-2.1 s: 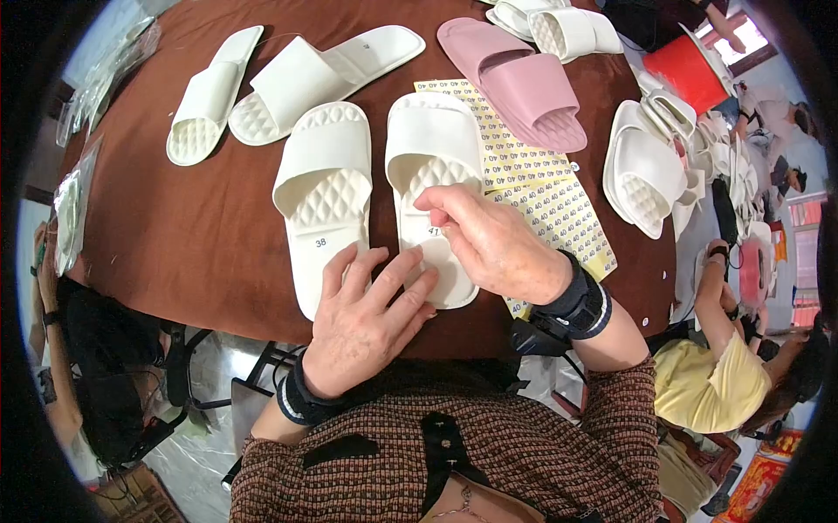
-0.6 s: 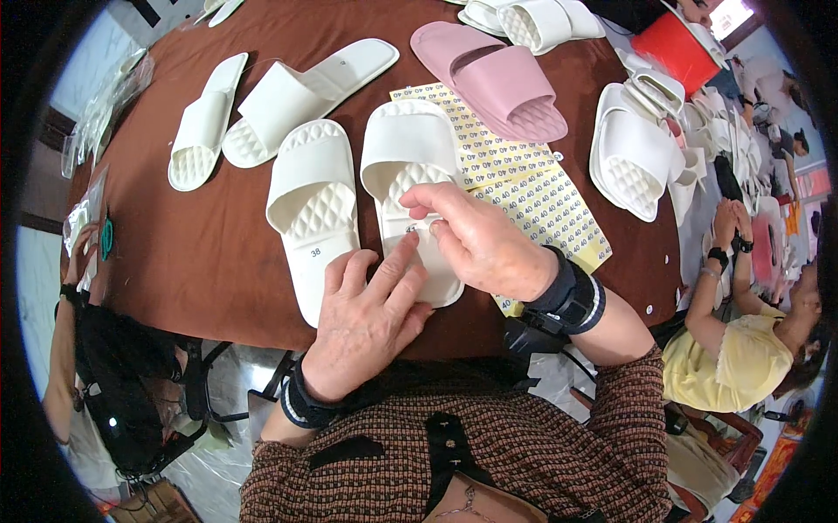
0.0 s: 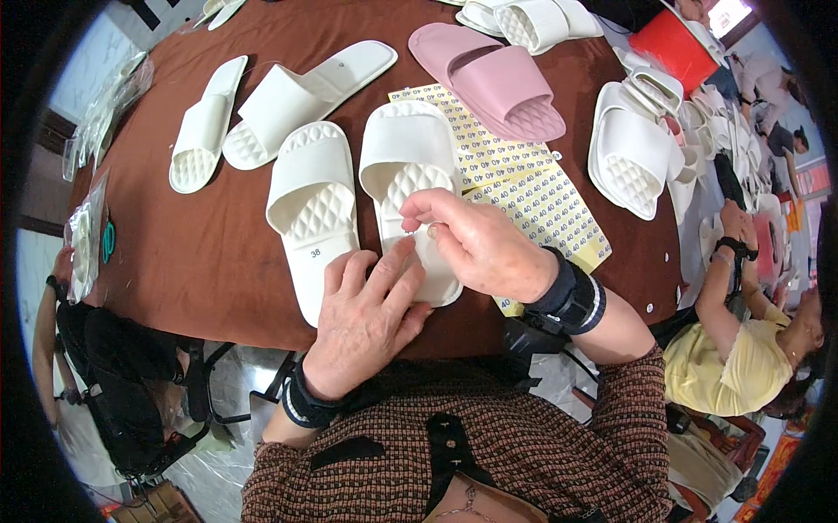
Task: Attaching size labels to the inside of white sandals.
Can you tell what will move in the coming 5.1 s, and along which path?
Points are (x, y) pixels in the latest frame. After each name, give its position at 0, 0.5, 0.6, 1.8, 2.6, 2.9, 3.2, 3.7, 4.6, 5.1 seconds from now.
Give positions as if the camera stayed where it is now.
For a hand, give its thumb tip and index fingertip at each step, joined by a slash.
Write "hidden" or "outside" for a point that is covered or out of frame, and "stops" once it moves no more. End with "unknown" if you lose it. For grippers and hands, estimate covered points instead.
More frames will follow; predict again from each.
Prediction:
white sandal, size 38: (314, 220) (314, 220) (314, 220) (319, 224) (336, 206) (326, 205) (328, 224) (334, 224) (340, 255) (344, 260)
white sandal, size 41: (410, 199) (410, 199) (410, 199) (410, 199) (426, 196) (425, 204) (460, 184) (481, 215) (440, 229) (403, 252)
left hand: (416, 308)/(418, 266) (414, 308)/(416, 269) (413, 310)/(418, 265) (301, 275)/(289, 241) (296, 221)/(283, 179) (281, 191)/(284, 169) (272, 214)/(277, 184) (287, 189)/(283, 164) (279, 278)/(279, 257) (307, 302)/(302, 278)
right hand: (434, 228)/(416, 208) (435, 226)/(419, 209) (432, 230)/(415, 213) (462, 199)/(442, 195) (428, 162)/(425, 115) (422, 178)/(414, 118) (485, 172)/(499, 86) (534, 187)/(533, 139) (541, 216)/(535, 227) (457, 247)/(466, 264)

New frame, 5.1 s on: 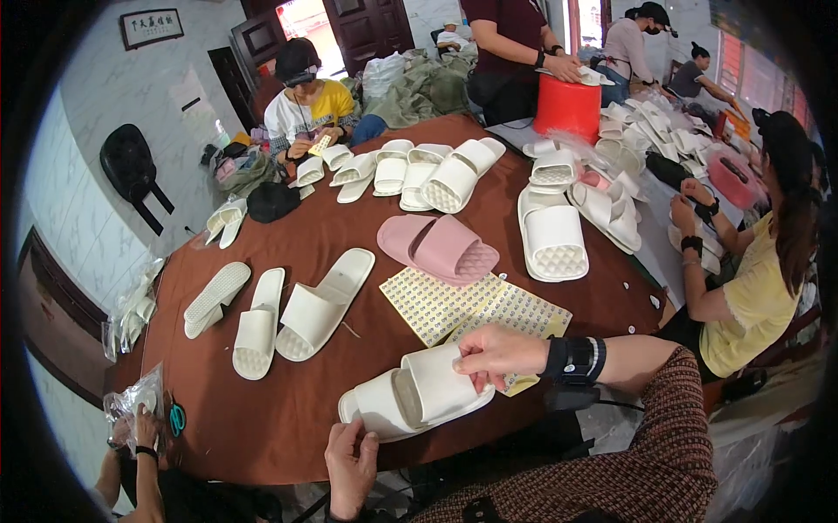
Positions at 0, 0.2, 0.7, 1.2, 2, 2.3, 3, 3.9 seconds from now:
white sandal, size 38: (390, 408) (386, 408) (378, 347) (502, 178) stops
white sandal, size 41: (429, 387) (424, 388) (433, 344) (499, 188) stops
white sandal, size 40: (258, 324) (258, 324) (258, 324) (258, 324) (258, 323) (259, 324) (233, 282) (234, 298)
white sandal, size 40: (323, 303) (323, 303) (323, 303) (323, 303) (331, 298) (311, 314) (289, 312) (298, 338)
left hand: (370, 436)/(362, 422) (369, 436)/(361, 422) (351, 425)/(342, 398) (328, 413)/(322, 391) (289, 313)/(295, 309) (274, 338)/(282, 333) (313, 259)/(316, 254) (317, 300)/(318, 291)
right hand: (456, 366)/(470, 375) (447, 371)/(458, 379) (487, 330)/(485, 339) (532, 209)/(516, 205) (487, 328)/(474, 331) (486, 335)/(473, 337) (502, 369)/(491, 368) (545, 407)/(534, 406)

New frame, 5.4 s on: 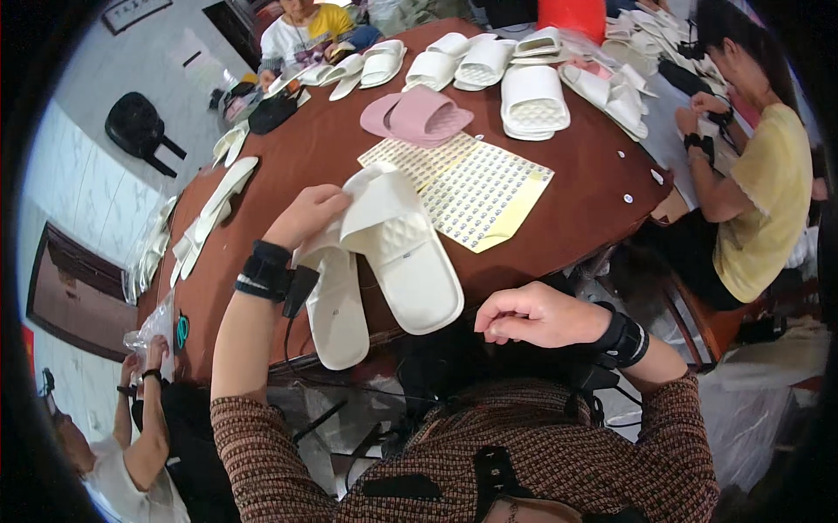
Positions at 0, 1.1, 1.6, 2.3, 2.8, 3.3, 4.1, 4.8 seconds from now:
white sandal, size 40: (331, 290) (336, 267) (330, 270) stops
left hand: (346, 199)/(345, 208) (372, 325)/(347, 297) (409, 326)/(398, 296) (419, 325)/(402, 295) stops
right hand: (493, 329)/(481, 329) (434, 324)/(417, 301) (434, 279)/(429, 269) (413, 246)/(393, 246) (418, 244)/(392, 244) stops

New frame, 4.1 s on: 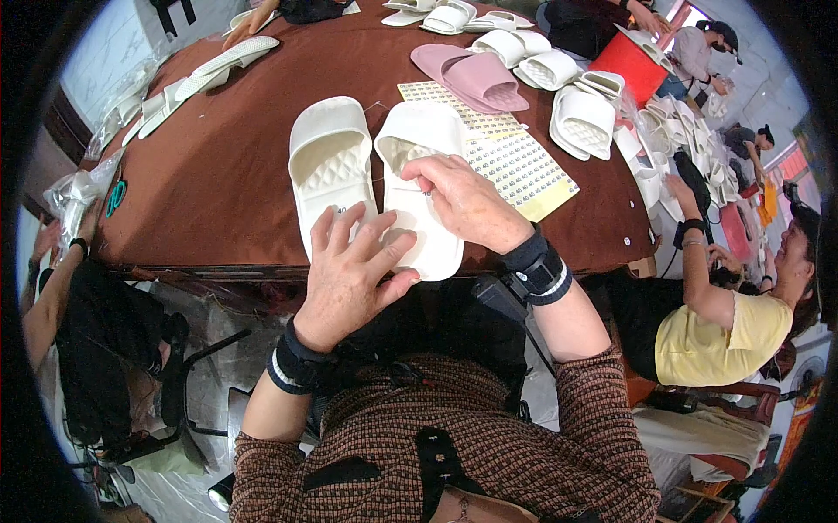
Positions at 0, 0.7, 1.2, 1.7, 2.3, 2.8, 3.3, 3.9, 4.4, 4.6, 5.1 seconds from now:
right hand: (438, 191)/(412, 176) (439, 189)/(414, 174) (439, 189)/(416, 173) (438, 190)/(415, 174) (431, 185)/(413, 167) (435, 180)/(426, 167) (437, 206)/(427, 199) (441, 210)/(431, 195) (425, 207)/(421, 189) (405, 208)/(404, 194) (405, 193)/(403, 187)

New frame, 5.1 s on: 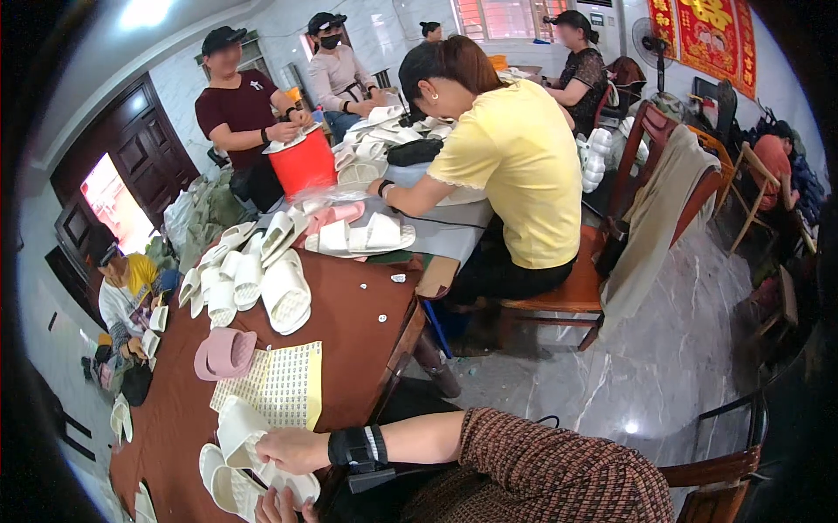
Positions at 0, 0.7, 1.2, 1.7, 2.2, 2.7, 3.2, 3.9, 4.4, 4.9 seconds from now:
white sandal, size 40: (230, 486) (230, 486) (230, 486) (230, 486) (230, 486) (230, 486) (230, 486) (230, 486) (246, 492) (248, 497)
left hand: (305, 502)/(284, 487) (304, 503)/(284, 486) (303, 503)/(284, 487) (304, 502)/(285, 486) (305, 503)/(285, 488) (304, 502)/(285, 487) (307, 504)/(285, 492) outside outside outside/(299, 522)
right hand: (276, 460)/(271, 458) (277, 461)/(271, 459) (276, 460)/(271, 461) (278, 460)/(272, 460) (278, 464)/(269, 460) (276, 461)/(271, 458) (279, 462)/(272, 459) (284, 458)/(275, 455) (248, 438)/(232, 419) (242, 437)/(232, 408)

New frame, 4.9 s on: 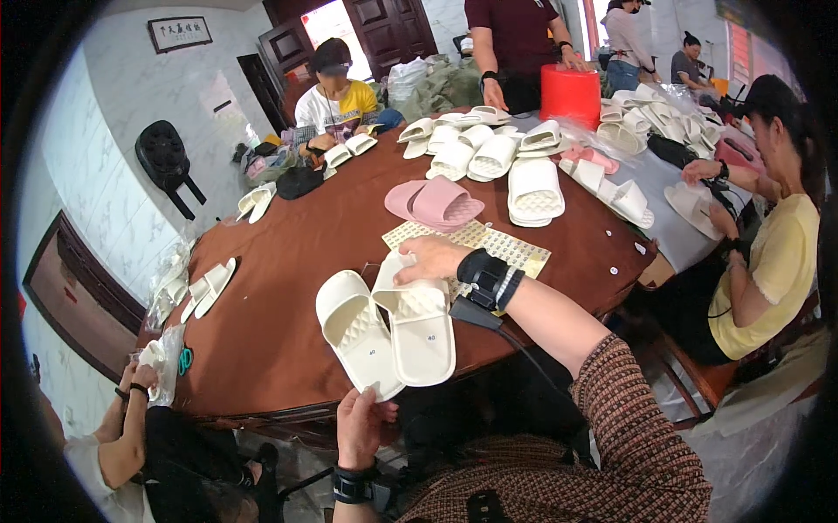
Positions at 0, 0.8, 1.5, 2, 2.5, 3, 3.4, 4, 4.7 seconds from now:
white sandal, size 40: (357, 335) (360, 310) (429, 340) (412, 271) (440, 237) (494, 150) stops
white sandal, size 40: (416, 315) (444, 299) (504, 311) (502, 223) (506, 194) (540, 157) stops
yellow sheet of size stickers: (507, 258) (507, 258) (507, 258) (507, 258) (507, 258) (507, 258) (505, 261) (463, 270) (448, 269)
left hand: (366, 389)/(380, 387) (369, 388)/(382, 380) (396, 400)/(418, 399) (373, 321)/(399, 321) (412, 243)/(430, 251) (441, 180)/(444, 179) (422, 284)/(419, 253) (419, 265)/(413, 265) (385, 270)/(383, 258)
right hand: (398, 281)/(403, 252) (472, 248)/(475, 252) (541, 246)/(542, 256) (569, 173)/(568, 189) (573, 162)/(566, 169) (580, 148)/(583, 125) (534, 301)/(511, 270) (473, 310)/(460, 278) (466, 297)/(462, 267)

